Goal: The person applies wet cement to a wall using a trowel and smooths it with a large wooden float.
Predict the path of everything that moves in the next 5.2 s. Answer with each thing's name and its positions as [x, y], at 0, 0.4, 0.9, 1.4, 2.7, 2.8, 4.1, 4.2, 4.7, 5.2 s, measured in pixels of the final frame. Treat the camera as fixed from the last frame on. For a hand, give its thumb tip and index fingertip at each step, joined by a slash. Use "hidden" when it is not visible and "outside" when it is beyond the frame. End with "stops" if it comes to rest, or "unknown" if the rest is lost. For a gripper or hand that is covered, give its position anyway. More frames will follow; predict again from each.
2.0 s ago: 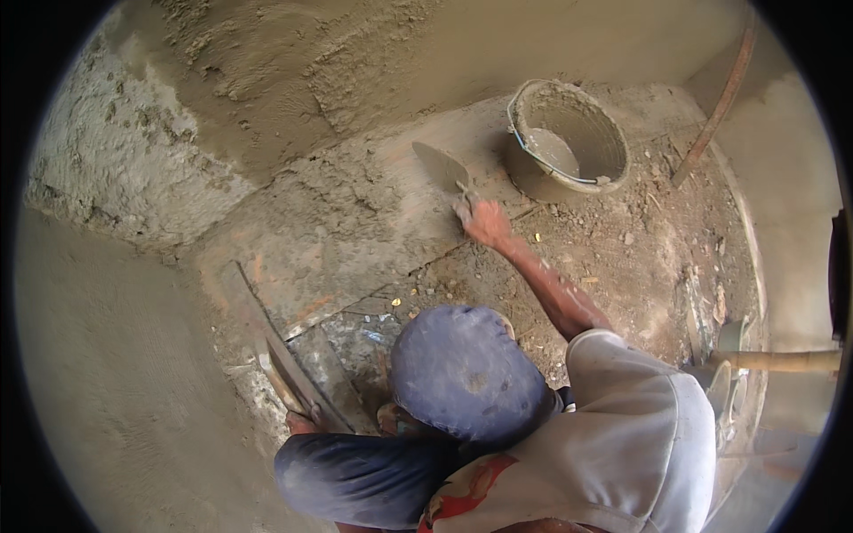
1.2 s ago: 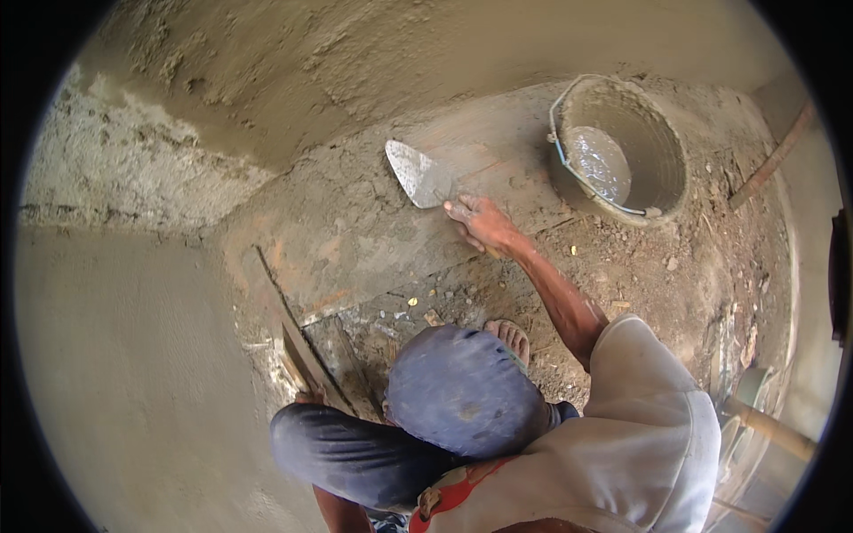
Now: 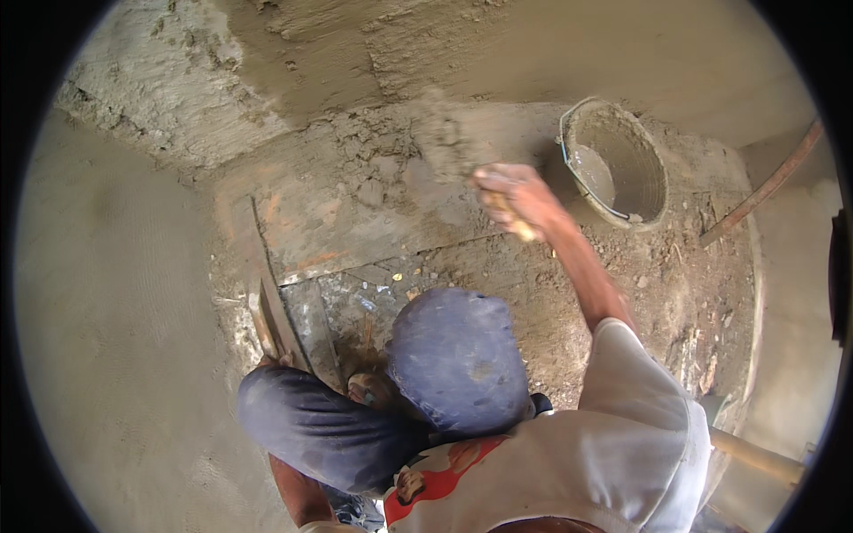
pointed steel trowel with wooden handle: [456, 151] [640, 137] [364, 225] [351, 139] [429, 202] [428, 197] [392, 135] [391, 132] [413, 117] [499, 219]
right hand: [482, 177]/[473, 188] [648, 189]/[661, 183] [393, 215]/[409, 204] [372, 142]/[384, 134] [441, 229]/[441, 247] [438, 226]/[438, 243] [409, 143]/[426, 140] [410, 139]/[425, 133] [442, 131]/[460, 122] [527, 221]/[528, 228]

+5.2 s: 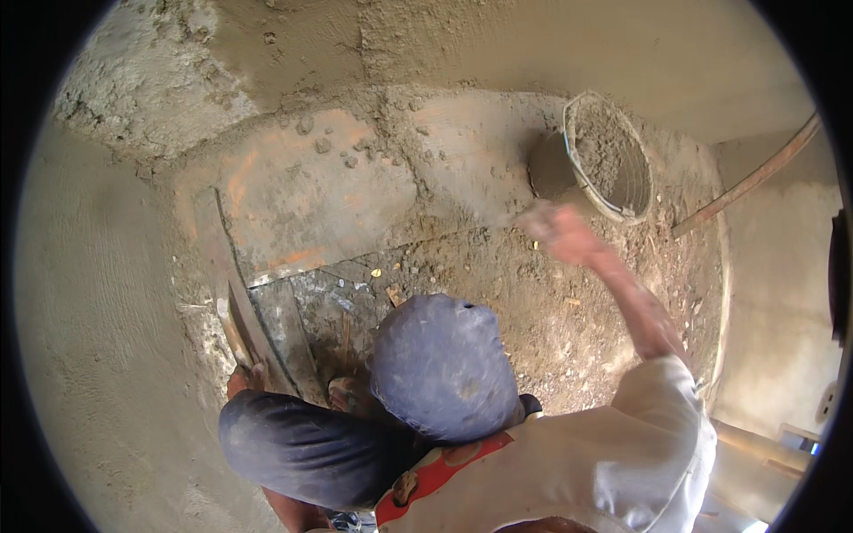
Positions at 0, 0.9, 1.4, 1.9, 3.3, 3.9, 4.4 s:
pointed steel trowel with wooden handle: [490, 213] [400, 97] [604, 122] [337, 125] [370, 131] [372, 142] [448, 140]
right hand: [522, 218]/[519, 223] [432, 101]/[449, 93] [618, 153]/[614, 184] [377, 154]/[379, 141] [393, 156]/[397, 150] [378, 150]/[377, 161] [454, 158]/[443, 162]

